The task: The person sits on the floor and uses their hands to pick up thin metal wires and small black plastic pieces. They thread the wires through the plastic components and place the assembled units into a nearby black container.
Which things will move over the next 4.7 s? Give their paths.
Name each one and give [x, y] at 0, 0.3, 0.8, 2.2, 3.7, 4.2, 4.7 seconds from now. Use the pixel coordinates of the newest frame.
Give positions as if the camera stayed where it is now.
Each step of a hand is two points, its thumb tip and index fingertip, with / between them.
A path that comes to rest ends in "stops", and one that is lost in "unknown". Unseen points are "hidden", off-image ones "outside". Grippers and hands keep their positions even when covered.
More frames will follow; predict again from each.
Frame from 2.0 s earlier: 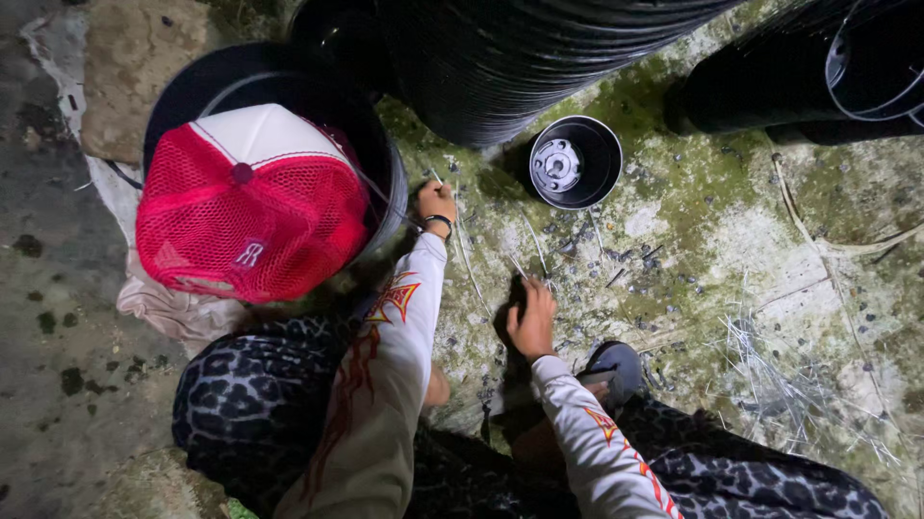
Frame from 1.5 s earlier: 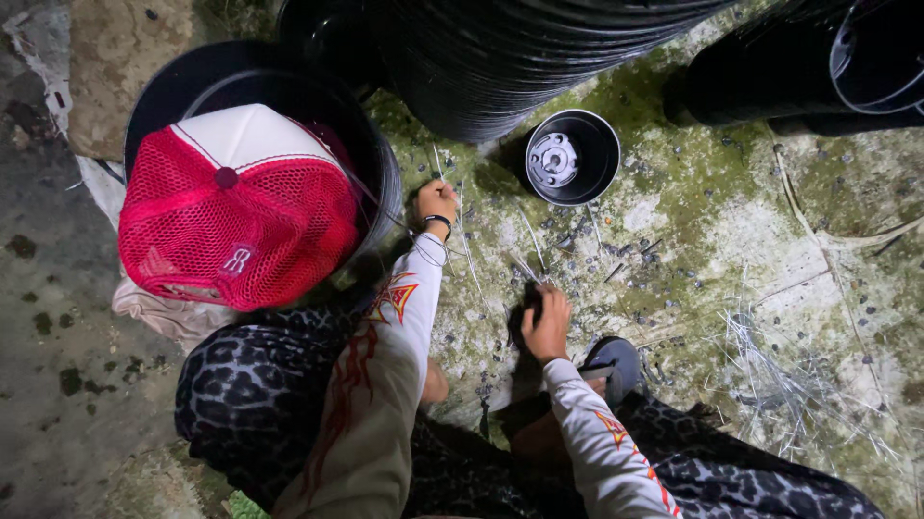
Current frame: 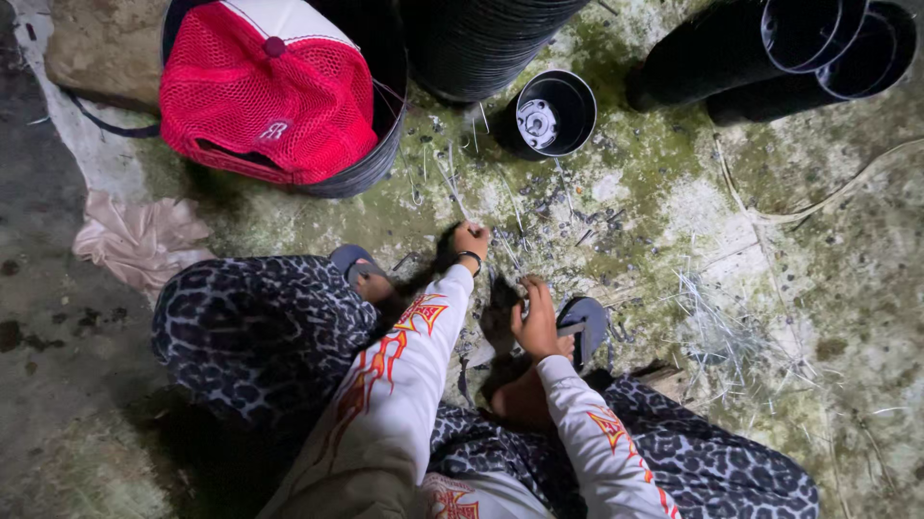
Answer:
tangled bundle of thin metal wires: [725, 333] [725, 333] [725, 333] [725, 333] [725, 333] [725, 333] [872, 346]
small bunch of straight metal wires: [458, 202] [485, 255] [474, 278] [429, 178] [520, 262] [513, 259] [511, 263]
left hand: [488, 223]/[479, 229] [492, 235]/[494, 235] [483, 259]/[481, 261] [436, 198]/[428, 198] [543, 286]/[544, 281] [532, 289]/[535, 284] [538, 295]/[538, 291]
right hand: [518, 305]/[523, 280] [518, 309]/[526, 282] [503, 291]/[512, 265] [499, 261]/[508, 255] [653, 419]/[684, 429] [693, 424]/[698, 421] [902, 445]/[900, 446]

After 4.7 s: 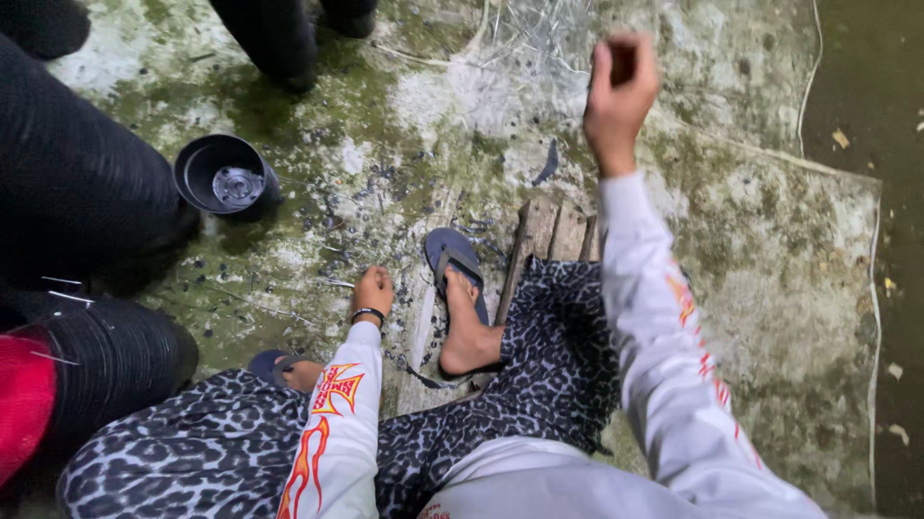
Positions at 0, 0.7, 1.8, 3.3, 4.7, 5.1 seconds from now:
tangled bundle of thin metal wires: [543, 35] [515, 175] [518, 188] [510, 181] [484, 171] [469, 179]
left hand: [387, 274]/[385, 272] [460, 242]/[464, 244] [479, 283]/[474, 267] [483, 242]/[482, 241] [464, 223]/[490, 234] [469, 232]/[477, 242]
right hand: [595, 68]/[596, 69] [470, 264]/[471, 261] [497, 250]/[495, 253] [498, 251]/[503, 241] [486, 266]/[485, 255] [484, 289]/[494, 261]

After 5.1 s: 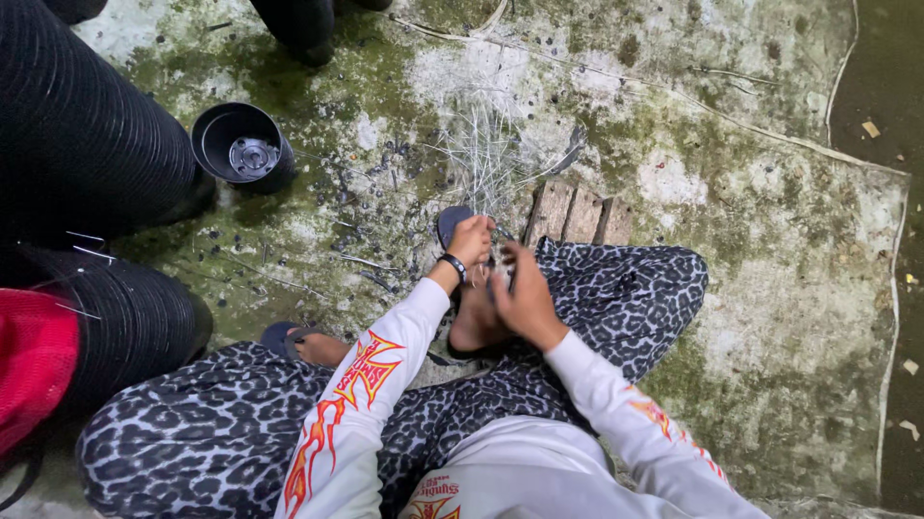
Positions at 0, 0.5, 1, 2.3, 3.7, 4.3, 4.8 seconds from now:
tangled bundle of thin metal wires: [487, 161] [485, 160] [487, 157] [528, 147] [572, 110] [586, 125] [570, 142]
left hand: [484, 216]/[492, 227] [510, 241]/[512, 259] [531, 267]/[531, 285] [481, 232]/[480, 229] [490, 264]/[487, 268] [489, 255]/[492, 260] [518, 248]/[523, 257]
right hand: [498, 275]/[509, 247] [507, 208]/[500, 210] [506, 184]/[506, 191] [535, 168]/[528, 173] [644, 60]/[629, 66] [552, 172]/[550, 179] [568, 181]/[559, 190]

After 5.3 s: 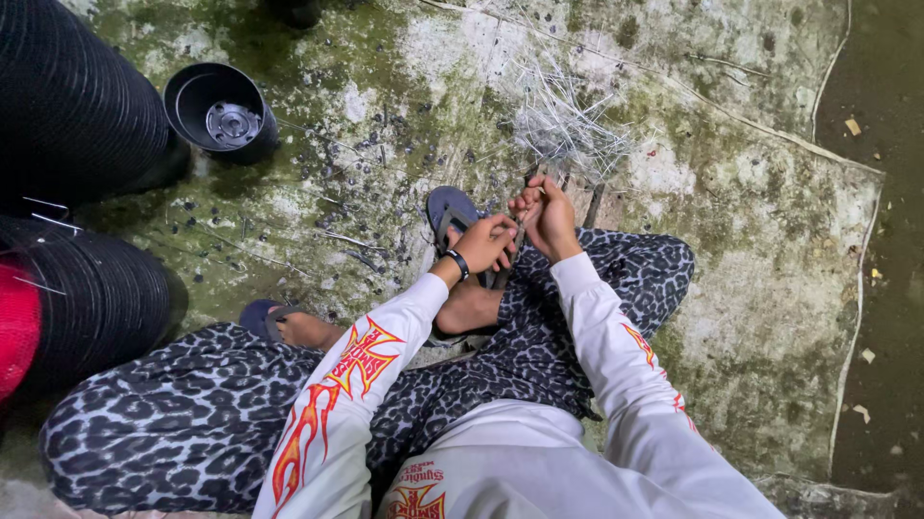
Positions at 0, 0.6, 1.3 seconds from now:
left hand: [514, 232]/[517, 236] [506, 230]/[509, 232] [486, 202]/[490, 207]
right hand: [550, 177]/[535, 184] [540, 193]/[531, 194] [565, 159]/[559, 165]

